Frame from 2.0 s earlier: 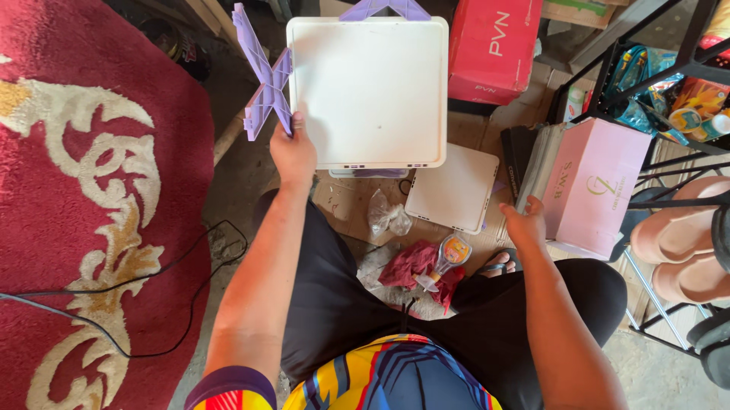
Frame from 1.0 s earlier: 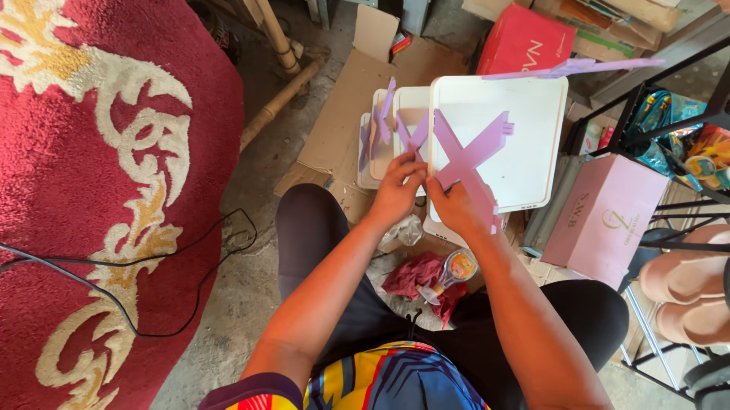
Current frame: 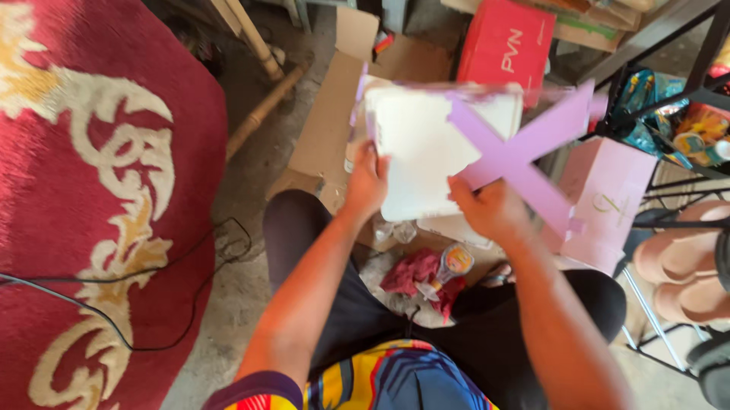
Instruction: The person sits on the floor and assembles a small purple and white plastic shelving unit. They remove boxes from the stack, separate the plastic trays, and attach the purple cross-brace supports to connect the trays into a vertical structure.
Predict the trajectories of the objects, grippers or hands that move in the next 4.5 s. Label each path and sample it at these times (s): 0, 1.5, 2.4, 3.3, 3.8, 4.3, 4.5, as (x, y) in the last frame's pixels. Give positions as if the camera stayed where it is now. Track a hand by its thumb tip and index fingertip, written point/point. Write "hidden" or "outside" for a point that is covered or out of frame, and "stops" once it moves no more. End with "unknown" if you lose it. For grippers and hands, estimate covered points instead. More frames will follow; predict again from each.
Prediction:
white and purple tray shelving unit: (433, 148) (418, 136) (421, 136) (420, 145) (416, 141) (419, 175) (434, 169)
purple cross brace: (508, 159) (526, 209) (489, 202) stops
purple cross brace: (479, 91) (441, 74) (444, 82) (447, 130) (479, 144) (495, 187) (505, 198)
purple cross brace: hidden hidden hidden (433, 91) (429, 102) (424, 134) (431, 139)
left hand: (386, 156)/(380, 147) (358, 129)/(362, 141) (396, 150)/(363, 114) (415, 129)/(401, 99) (412, 153)/(408, 133) (469, 149)/(452, 159) (476, 151)/(462, 159)
right hand: (452, 184)/(458, 190) (524, 236)/(513, 239) (499, 202)/(533, 184) (443, 127)/(441, 115) (510, 148)/(470, 141) (503, 158)/(478, 166) (517, 167)/(490, 176)

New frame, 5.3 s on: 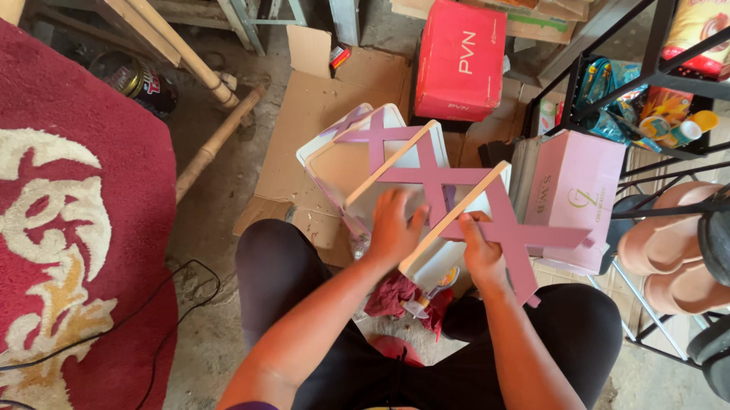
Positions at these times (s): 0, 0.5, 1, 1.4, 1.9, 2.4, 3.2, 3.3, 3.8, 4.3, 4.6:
white and purple tray shelving unit: (401, 182) (391, 183) (362, 140) (373, 138) (373, 144) (369, 136) (348, 142) (351, 142) (354, 135) (357, 133) (361, 142)
purple cross brace: (509, 233) (492, 214) (467, 209) (479, 217) (494, 229) (489, 257) (456, 228) (452, 222) (442, 205) stops
purple cross brace: (431, 175) (408, 162) (396, 150) (414, 154) (412, 163) (402, 152) (351, 140) (357, 142) (358, 134) (370, 137) (385, 157)
left hand: (427, 205)/(418, 194) (418, 237)/(422, 231) (400, 226)/(393, 220) (404, 216)/(401, 213) (406, 225)/(401, 223) (400, 218)/(394, 216) (349, 207)/(336, 210) (350, 207)/(337, 210) (350, 196)/(338, 193) (357, 195)/(349, 191) (369, 221)/(368, 215)
right hand: (461, 216)/(451, 218) (444, 207)/(429, 215) (425, 203)/(415, 205) (437, 210)/(431, 208) (423, 246)/(419, 247) (473, 205)/(481, 216) (473, 220)/(473, 218) (468, 217)/(467, 214) (458, 214)/(468, 216) (473, 211)/(474, 210) (481, 179)/(480, 175)

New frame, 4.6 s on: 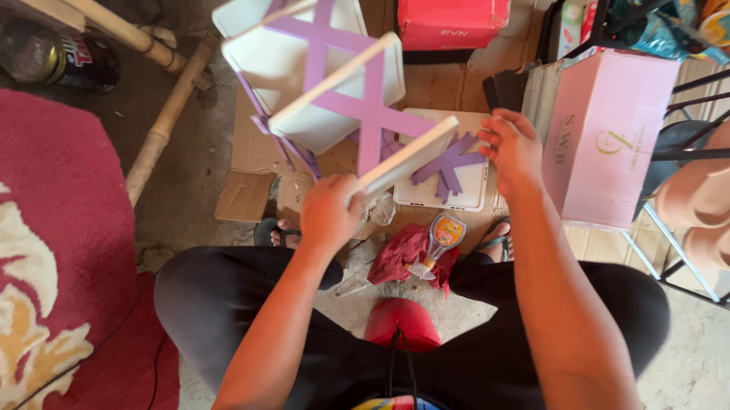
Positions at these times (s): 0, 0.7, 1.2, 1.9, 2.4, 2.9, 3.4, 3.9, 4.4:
white and purple tray shelving unit: (340, 97) (339, 141) (348, 141) (344, 135) (339, 131) (344, 137) (342, 137) (349, 139) (343, 136)
purple cross brace: (372, 113) (403, 192) (413, 185) (416, 184) (417, 182) (426, 187) (428, 183) (429, 170) (429, 171)
purple cross brace: (299, 154) (345, 242) (358, 249) hidden hidden (383, 238) (357, 213) (403, 232) hidden
left hand: (360, 194)/(359, 187) (341, 202)/(326, 191) (348, 188)/(342, 188) (405, 156)/(402, 138) (384, 149)/(387, 128) (397, 169)/(396, 155) (423, 197)/(437, 173) (402, 194)/(404, 159) (424, 176)/(446, 149)
right hand: (495, 123)/(494, 118) (407, 196)/(415, 184) (412, 174)/(424, 177) (406, 175)/(424, 164) (402, 176)/(422, 166) (424, 173)/(439, 150) (452, 194)/(455, 193) (466, 182)/(475, 182) (461, 180)/(473, 183)

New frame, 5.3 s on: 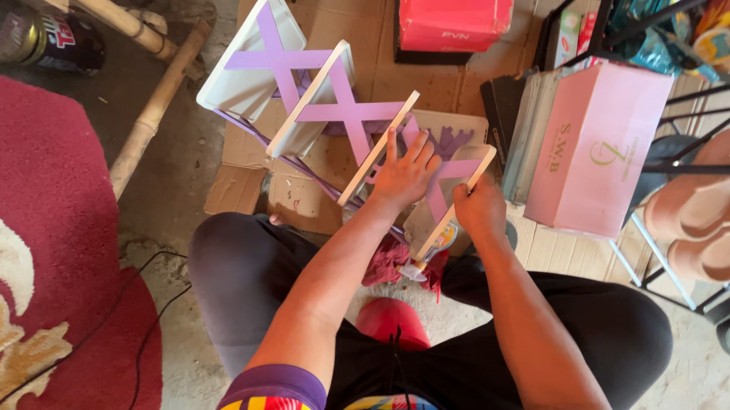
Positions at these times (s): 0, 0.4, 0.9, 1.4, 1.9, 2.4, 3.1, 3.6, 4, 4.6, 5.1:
white and purple tray shelving unit: (342, 131) (335, 144) (337, 145) (335, 147) (329, 148) (325, 153) (322, 152) (328, 143) (329, 135) (322, 137) (317, 136)
purple cross brace: (425, 170) (423, 172) (417, 177) (413, 184) (406, 185) (405, 196) (401, 194) (409, 171) (413, 156) (403, 143) (424, 171)
purple cross brace: hidden (392, 237) hidden hidden hidden hidden hidden (366, 224) (366, 222) (369, 218) (362, 216)
left hand: (425, 169)/(428, 161) (444, 193)/(437, 162) (462, 163)/(447, 170) (458, 160)/(438, 173) (456, 170)/(435, 185) (458, 181)/(432, 194) (450, 176)/(427, 193) (425, 200)/(416, 210) (434, 169)/(426, 179) (423, 159)/(419, 162) (427, 191)/(417, 194)
right hand: (460, 187)/(470, 187) (458, 182)/(469, 183) (457, 180)/(463, 183) (455, 184)/(461, 186) (471, 163)/(467, 156) (468, 153)/(464, 175) (460, 164)/(459, 173) (421, 225)/(430, 226) (431, 215)/(433, 215) (432, 210)/(445, 215) (437, 195)/(430, 186)

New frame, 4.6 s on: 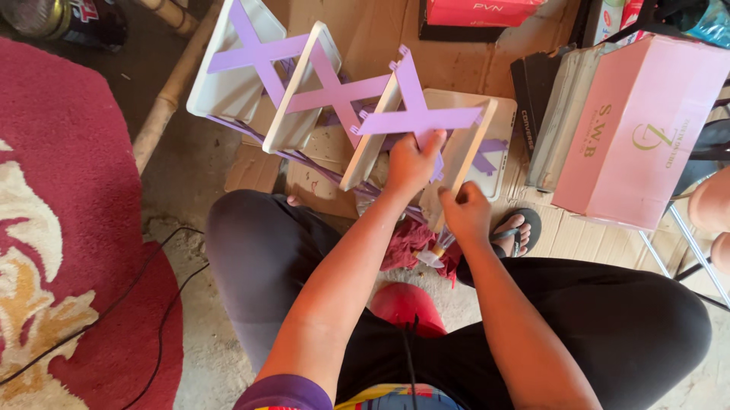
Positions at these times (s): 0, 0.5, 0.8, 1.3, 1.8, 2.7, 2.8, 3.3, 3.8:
white and purple tray shelving unit: (336, 112) (331, 109) (336, 109) (319, 93) (317, 89) (424, 71) (424, 57) (377, 50) (366, 73)
purple cross brace: (419, 120) (439, 150) (475, 143) (497, 146) (475, 151) (485, 174) stops
purple cross brace: (382, 196) (375, 193) (393, 199) (377, 189) (374, 185) (435, 126) (432, 128) (421, 143) (410, 181)
left hand: (440, 135)/(434, 139) (443, 167)/(431, 171) (371, 159)/(350, 140) (329, 140)/(323, 141) (314, 134)/(307, 135) (312, 112)/(324, 121) (325, 132)/(338, 140) (369, 182)/(335, 124) (383, 139)/(388, 86)
right hand: (447, 189)/(460, 195) (452, 173)/(446, 164) (477, 169)/(472, 160) (489, 171)/(491, 164) (470, 172)/(470, 167) (627, 84)/(546, 39) (521, 95)/(491, 63) (449, 120)/(438, 111) (420, 141)/(411, 127)

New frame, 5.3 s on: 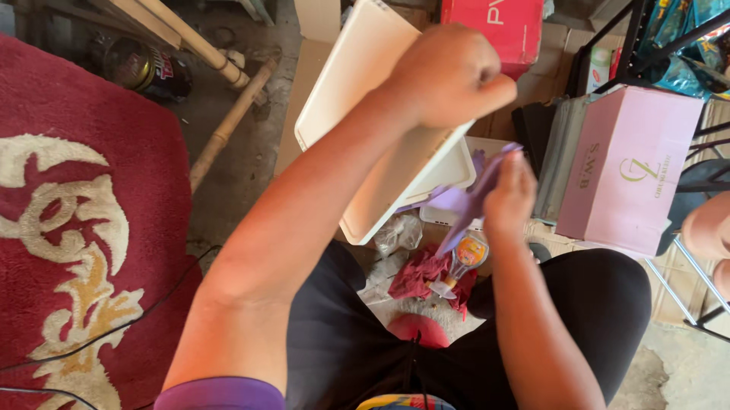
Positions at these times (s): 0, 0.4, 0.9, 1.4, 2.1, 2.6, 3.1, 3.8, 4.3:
white and purple tray shelving unit: (382, 131) (382, 139) (382, 130) (378, 122) (363, 119) (357, 120) (363, 129) stops
purple cross brace: (473, 202) (524, 174) (509, 182) (473, 175) stops
purple cross brace: hidden (430, 63) (432, 83) (433, 87) (433, 106) (422, 119) (423, 134) (419, 139) (429, 145)
left hand: (502, 85)/(467, 90) (443, 135)/(418, 126) (427, 174)/(427, 140) (375, 176)/(385, 127) (363, 170)/(388, 131) (379, 180)/(367, 149) (432, 37)/(422, 48) (426, 47)/(412, 71) (433, 93)/(417, 38)
right hand: (516, 156)/(496, 161) (569, 164)/(568, 159) (541, 178)/(542, 171) (507, 171)/(513, 171) (404, 188)/(407, 183) (443, 95)/(447, 85) (435, 83)/(419, 91) (432, 92)/(419, 107) (448, 88)/(429, 99)

